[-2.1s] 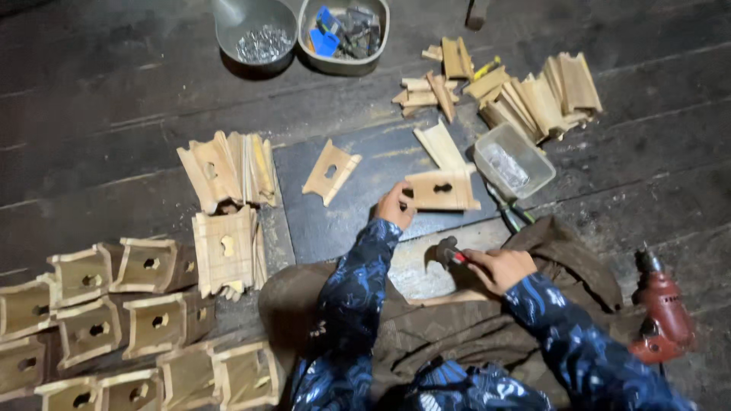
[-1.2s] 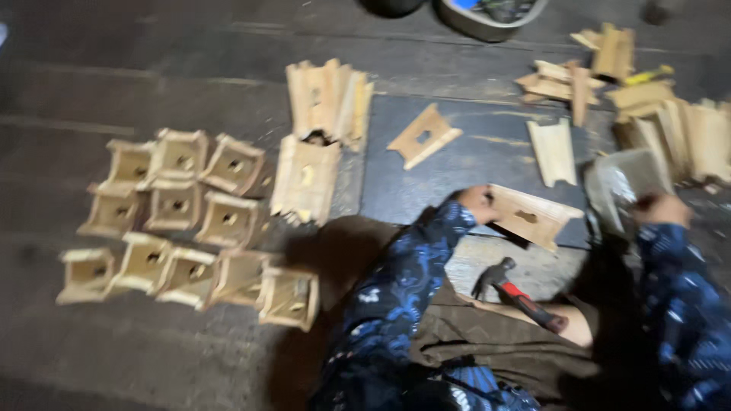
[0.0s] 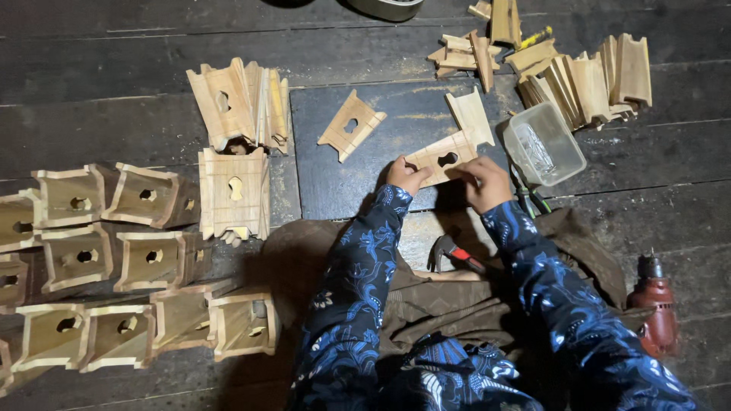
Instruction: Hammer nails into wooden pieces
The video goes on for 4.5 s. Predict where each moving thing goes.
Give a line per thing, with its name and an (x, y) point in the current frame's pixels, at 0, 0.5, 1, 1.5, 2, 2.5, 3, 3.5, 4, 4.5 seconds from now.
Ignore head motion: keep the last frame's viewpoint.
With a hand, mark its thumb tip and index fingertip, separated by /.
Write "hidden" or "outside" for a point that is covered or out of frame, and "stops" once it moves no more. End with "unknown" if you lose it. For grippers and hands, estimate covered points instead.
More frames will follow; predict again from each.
claw hammer with red and black handle: (456, 253) (456, 253) (456, 253) (456, 253) (456, 253) (447, 238) (489, 200) (493, 170) (489, 185) (487, 191)
left hand: (436, 169)/(418, 163) (435, 170)/(408, 158) (433, 171)/(407, 158) (432, 170)/(414, 163) (446, 174)/(421, 159) (444, 171)/(412, 153) (444, 169)/(408, 154) (438, 166)/(405, 154) (440, 171)/(445, 156) (454, 175)/(450, 173)
right hand: (462, 174)/(453, 168) (459, 171)/(454, 169) (454, 172)/(454, 173) (453, 171)/(454, 174) (455, 175)/(453, 174) (459, 221)/(466, 201) (496, 221)/(494, 199) (502, 189)/(494, 181) (488, 196)/(495, 183) (485, 203)/(490, 185)

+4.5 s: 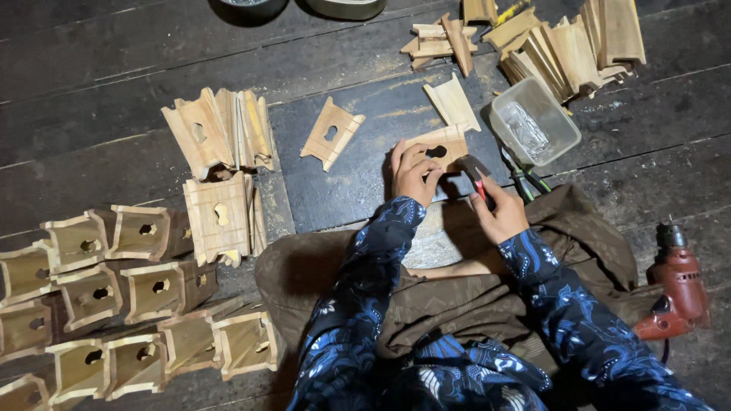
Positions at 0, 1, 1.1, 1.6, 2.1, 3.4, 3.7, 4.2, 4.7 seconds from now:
claw hammer with red and black handle: (476, 182) (458, 183) (466, 185) (498, 164) (460, 163) (486, 166) (489, 161) (465, 174) (482, 166)
left hand: (441, 169)/(436, 168) (435, 168)/(433, 167) (435, 172)/(434, 167) (431, 171)/(384, 144) (427, 170)/(400, 144) (426, 169)/(397, 146) (430, 168)/(397, 147) (431, 166)/(397, 145) (428, 162)/(397, 145)
right hand: (473, 195)/(477, 176) (462, 202)/(462, 185) (465, 201)/(467, 181) (493, 196)/(502, 167) (464, 193)/(465, 172) (472, 193)/(475, 180) (477, 189)/(480, 176) (467, 191)/(469, 175) (476, 193)/(480, 183)

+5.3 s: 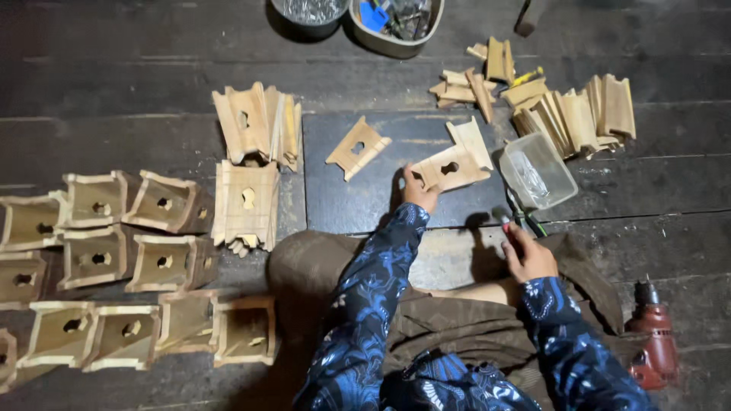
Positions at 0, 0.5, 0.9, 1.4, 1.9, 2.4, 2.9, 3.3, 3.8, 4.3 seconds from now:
claw hammer with red and black handle: (505, 225) (503, 248) stops
wooden assembly with keyhole panels: (449, 169) (468, 197) (404, 146) (374, 135) (381, 135) (460, 184) (446, 180) (443, 181) stops
pale plain wooden side panel: (469, 140) (469, 140) (469, 140) (458, 148) (431, 189) (456, 203) (440, 202) stops
left hand: (438, 180)/(410, 159) (469, 175)/(449, 142) (427, 170)/(384, 145) (405, 153)/(351, 127) (407, 168)/(362, 118) (440, 201)/(467, 162) (431, 201)/(417, 180) (426, 198)/(412, 188) (422, 195)/(408, 183) (411, 197)/(400, 190)
right hand: (504, 240)/(510, 226) (473, 217)/(478, 193) (430, 202)/(433, 169) (465, 177)/(467, 158) (459, 204)/(449, 185) (457, 206)/(501, 171) (457, 204)/(466, 184) (463, 201)/(470, 182) (464, 200)/(468, 191) (467, 199)/(469, 188)

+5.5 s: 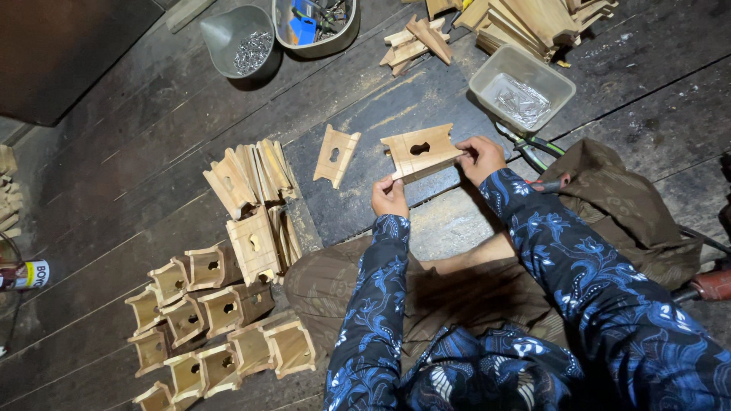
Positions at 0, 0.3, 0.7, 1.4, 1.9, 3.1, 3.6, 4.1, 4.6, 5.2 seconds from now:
pale plain wooden side panel: (429, 171) (430, 170) (444, 163) hidden hidden hidden hidden hidden hidden hidden
left hand: (398, 181)/(391, 181) (402, 184)/(382, 171) (434, 170)/(431, 162) stops
right hand: (459, 157)/(457, 147) (459, 157)/(457, 147) (461, 158)/(458, 147) (512, 103)/(514, 101) (518, 91)/(518, 84) (451, 151)/(451, 149) (450, 149)/(449, 150) (449, 150)/(449, 150) (449, 152)/(448, 152) (478, 143)/(475, 129)

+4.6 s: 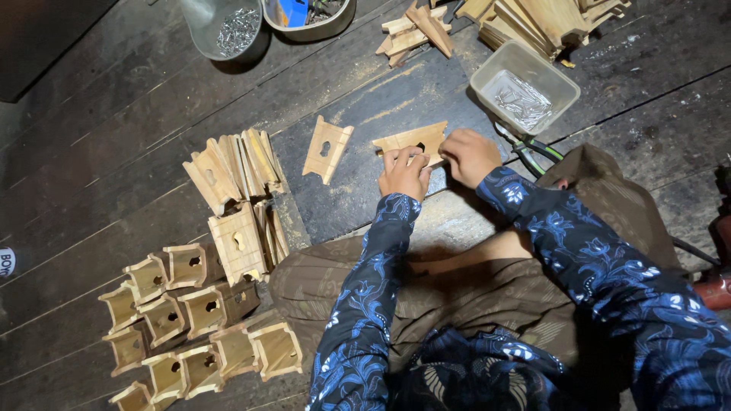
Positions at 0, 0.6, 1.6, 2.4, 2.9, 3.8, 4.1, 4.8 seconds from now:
claw hammer with red and black handle: (551, 180) (551, 180) (477, 137) (455, 153) (458, 138) (465, 158) (451, 180) (422, 195)
left hand: (429, 173)/(426, 164) (433, 171)/(426, 163) (434, 168)/(422, 165) (434, 167)/(421, 165) (433, 168)/(420, 166) (428, 169)/(419, 164) (424, 174)/(420, 162) (420, 175)/(415, 152)
right hand: (444, 155)/(443, 154) (475, 146)/(472, 131) (470, 161)/(461, 151) (468, 170)/(465, 168) (473, 164)/(470, 162) (476, 170)/(474, 176) (473, 204)/(477, 161) (471, 211)/(440, 184)

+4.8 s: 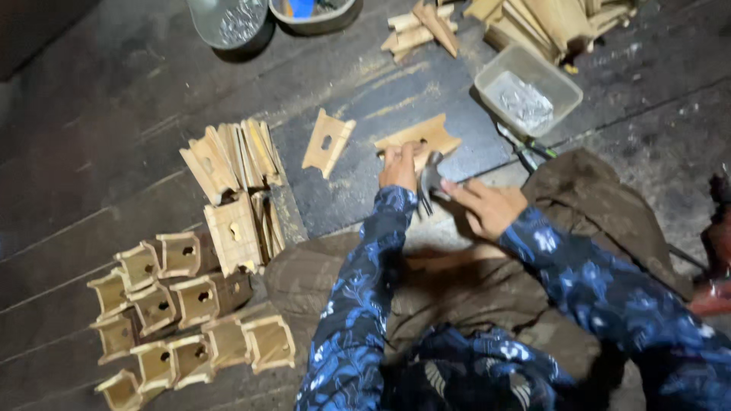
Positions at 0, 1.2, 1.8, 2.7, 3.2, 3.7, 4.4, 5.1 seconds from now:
claw hammer with red and black handle: (437, 187) (442, 169) (448, 186) (485, 175) (481, 160) (449, 173) (464, 163) (429, 206)
left hand: (423, 175)/(419, 151) (422, 164)/(425, 154) (422, 163)/(425, 153) (422, 168)/(423, 159) (426, 176)/(425, 167) (426, 175)/(426, 167) (420, 172)/(421, 159) (404, 188)/(392, 180)
right hand: (473, 212)/(444, 184) (473, 183)/(466, 166) (467, 196)/(463, 182) (492, 187)/(509, 166) (475, 177)/(486, 167) (455, 184)/(464, 170) (471, 183)/(479, 164) (515, 105)/(518, 97)

